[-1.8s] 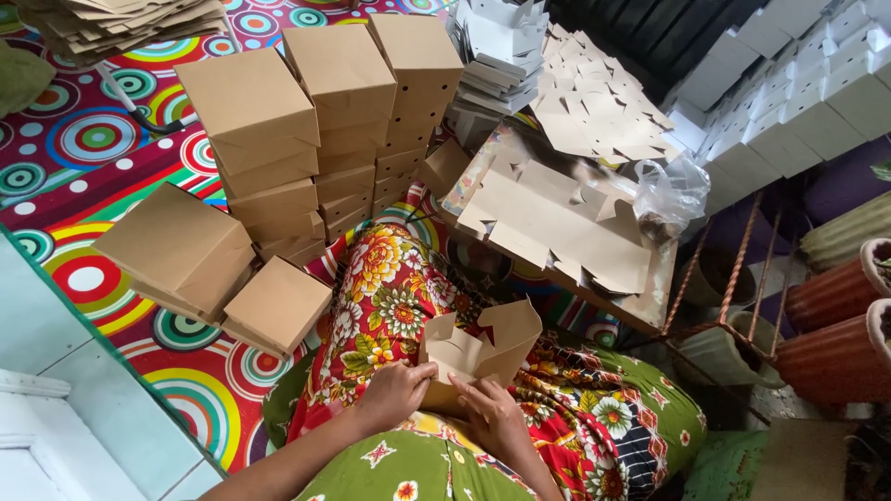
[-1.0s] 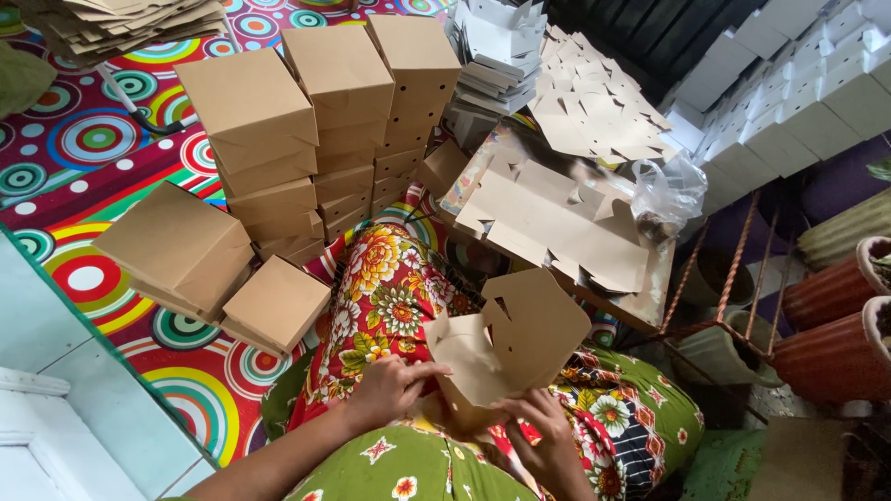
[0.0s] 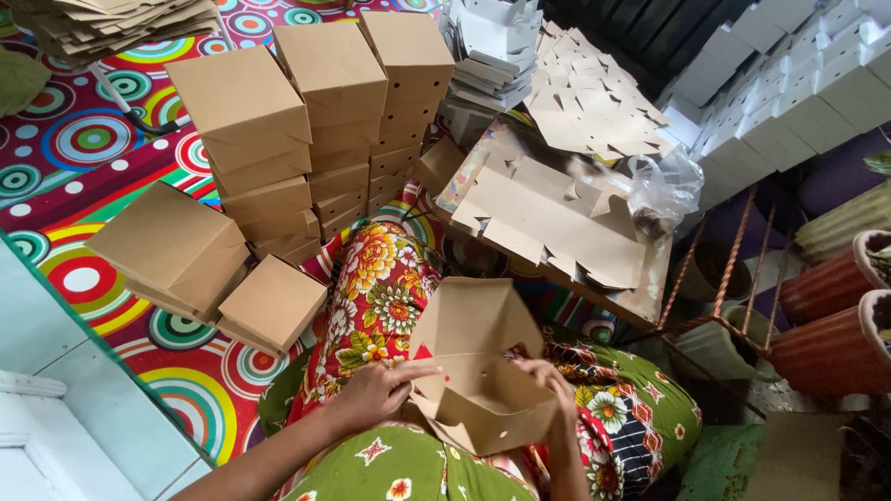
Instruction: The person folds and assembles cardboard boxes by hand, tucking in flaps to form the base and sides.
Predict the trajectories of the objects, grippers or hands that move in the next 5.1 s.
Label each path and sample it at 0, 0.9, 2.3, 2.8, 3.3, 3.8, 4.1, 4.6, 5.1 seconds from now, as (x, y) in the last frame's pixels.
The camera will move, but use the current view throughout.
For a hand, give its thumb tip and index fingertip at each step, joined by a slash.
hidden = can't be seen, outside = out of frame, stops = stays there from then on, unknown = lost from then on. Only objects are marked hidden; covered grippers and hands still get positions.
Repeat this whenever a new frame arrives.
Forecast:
small brown cardboard box with lid: (480, 376) (469, 374) (463, 378) (460, 372) (458, 372) (472, 395) (474, 381) stops
left hand: (411, 387)/(438, 367) (421, 408)/(440, 399) (415, 392)/(422, 392) (417, 397)/(427, 396) (424, 402)/(434, 396) (422, 411)/(452, 391) (433, 387)/(462, 362) (433, 369)/(451, 358) (429, 370)/(438, 364)
right hand: (547, 381)/(522, 363) (472, 442)/(470, 418) (499, 447)/(494, 436) (487, 434)/(477, 420) (480, 434)/(465, 423) (495, 459)/(482, 447) (492, 442)/(480, 427) (503, 435)/(489, 416) unknown

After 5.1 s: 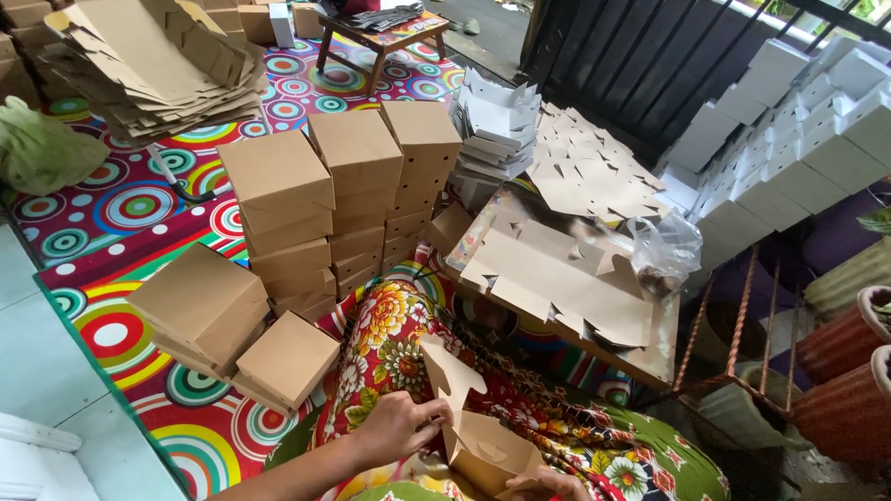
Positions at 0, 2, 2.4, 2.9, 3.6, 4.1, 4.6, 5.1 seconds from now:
small brown cardboard box with lid: (480, 440) (472, 419) (489, 419) (495, 426) (484, 419) stops
left hand: (441, 430)/(451, 424) (431, 421)/(442, 425) (438, 430)/(450, 425) (447, 440)/(450, 434) (449, 440)/(451, 437) (452, 443)/(446, 437) (437, 439)/(432, 432) (435, 453)/(429, 448)

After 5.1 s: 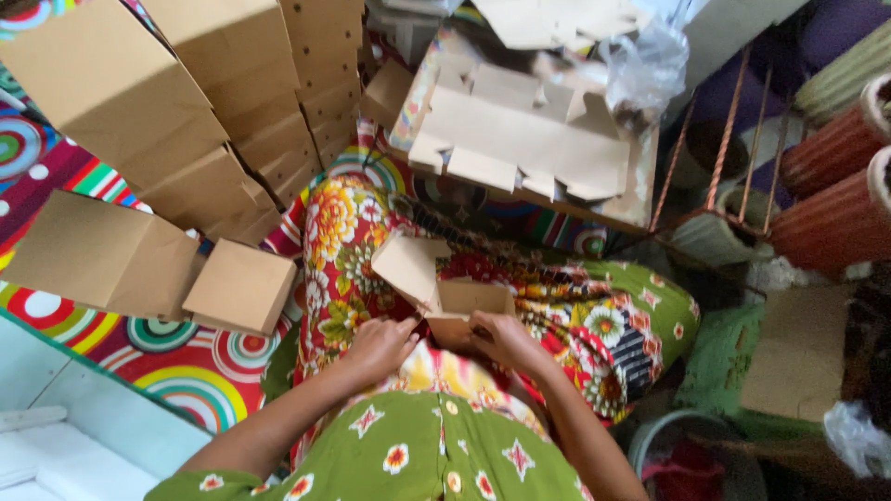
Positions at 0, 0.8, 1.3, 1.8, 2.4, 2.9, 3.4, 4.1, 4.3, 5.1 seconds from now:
small brown cardboard box with lid: (454, 305) (445, 307) (457, 320) (427, 278) (422, 284) (451, 314) (452, 318) (454, 312) stops
left hand: (416, 343)/(411, 339) (411, 339)/(420, 303) (416, 345)/(420, 316) (419, 346)/(414, 347) (417, 350)/(422, 349) (418, 356)/(415, 349) (417, 366)/(410, 368) (416, 361)/(409, 362) (418, 360)/(411, 357) (417, 358)/(412, 350)
right hand: (476, 343)/(477, 336) (455, 338)/(458, 334) (432, 303)/(459, 328) (346, 376)/(386, 368) (391, 364)/(347, 320) (471, 344)/(462, 313) (471, 349)/(461, 331) stops

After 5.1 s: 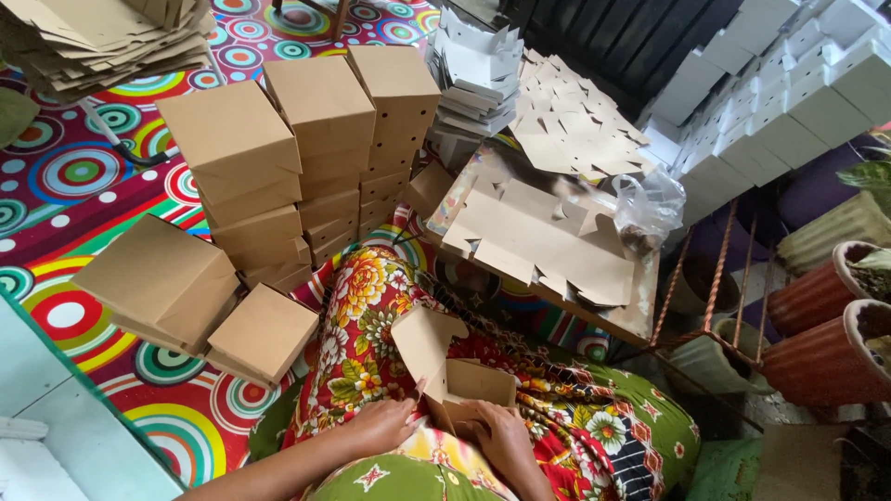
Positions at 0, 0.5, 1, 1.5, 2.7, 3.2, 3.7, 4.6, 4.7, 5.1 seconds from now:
small brown cardboard box with lid: (458, 383) (460, 393) (455, 396) (449, 388) (454, 390) (475, 387) (477, 389) (474, 411) (495, 411) (513, 405)
left hand: (414, 429)/(410, 420) (413, 428)/(409, 417) (407, 433)/(404, 421) (411, 433)/(402, 427) (404, 440)/(429, 405) (406, 442)/(431, 405) (403, 438)/(428, 407) (401, 446)/(425, 408) (404, 449)/(422, 409) (402, 449)/(415, 396)
right hand: (472, 425)/(463, 403) (588, 388)/(574, 410) (476, 319)/(473, 327) (466, 415)/(464, 395) (430, 440)/(448, 428) (471, 408)/(483, 396) (475, 420)/(481, 398) (482, 445)/(479, 433) (506, 442)/(504, 425) (527, 437)/(529, 413)

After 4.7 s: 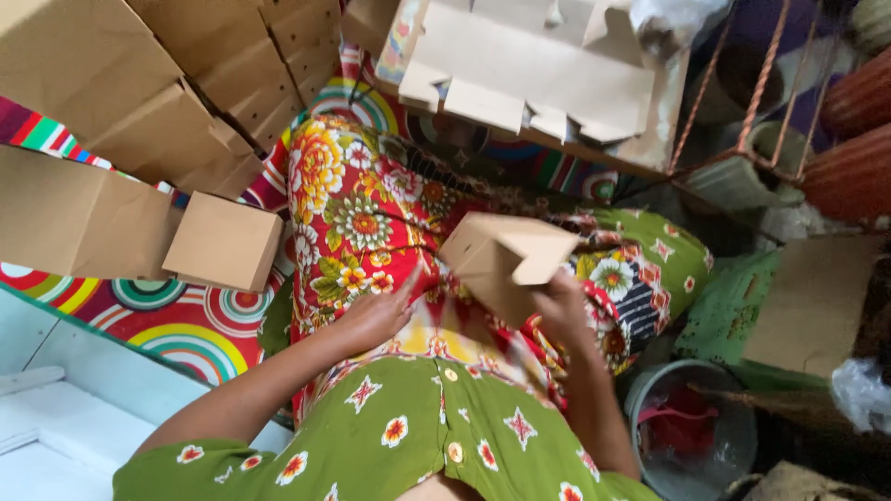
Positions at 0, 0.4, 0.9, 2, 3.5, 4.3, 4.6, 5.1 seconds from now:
small brown cardboard box with lid: (504, 264) (524, 256) (470, 274) (475, 275) (467, 269) (449, 259) (460, 249) (499, 236)
left hand: (413, 318)/(425, 275) (411, 320)/(415, 265) (410, 321)/(426, 274) (411, 320)/(435, 288) (409, 300)/(433, 272) (419, 305)/(444, 277) (420, 303)/(441, 275) (419, 299)/(432, 276)
right hand: (519, 294)/(516, 278) (541, 285)/(542, 261) (475, 290)/(474, 271) (482, 297)/(492, 281) (499, 254)/(496, 251) (492, 245)/(474, 246) (502, 239)/(497, 239) (543, 229)/(538, 205)

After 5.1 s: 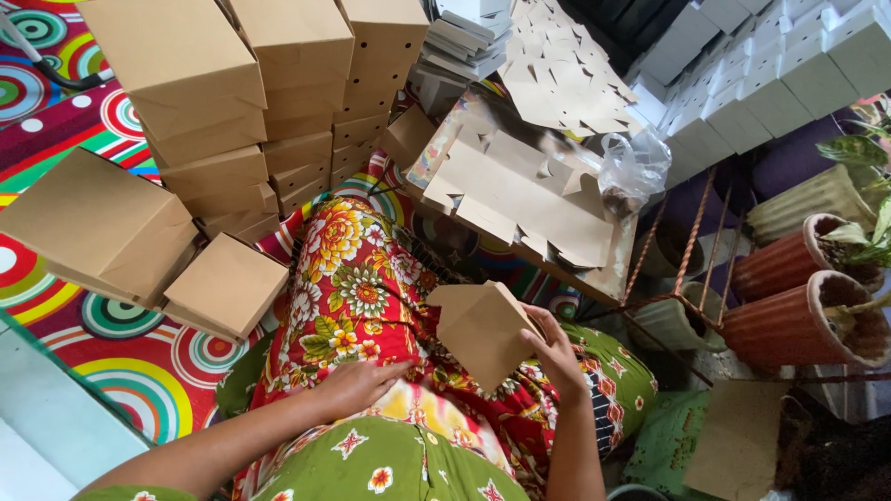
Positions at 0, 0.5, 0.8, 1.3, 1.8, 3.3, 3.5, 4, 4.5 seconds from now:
small brown cardboard box with lid: (484, 333) (446, 371) (444, 368) (455, 384) (461, 379) (506, 307) (470, 312) (429, 333) (444, 335)
left hand: (398, 381)/(413, 361) (393, 385)/(379, 404) (390, 395)/(375, 396) (399, 408)/(415, 386) (399, 411)/(422, 387) (396, 413)/(415, 367) (389, 415)/(404, 366) (394, 407)/(410, 348) (397, 378)/(399, 333)
right hand: (524, 332)/(519, 312) (489, 353)/(476, 340) (479, 352)/(467, 325) (492, 382)/(481, 355) (491, 382)/(487, 357) (521, 277)/(514, 260) (484, 300)/(493, 293) (449, 329)/(456, 302) (474, 312)/(474, 319)

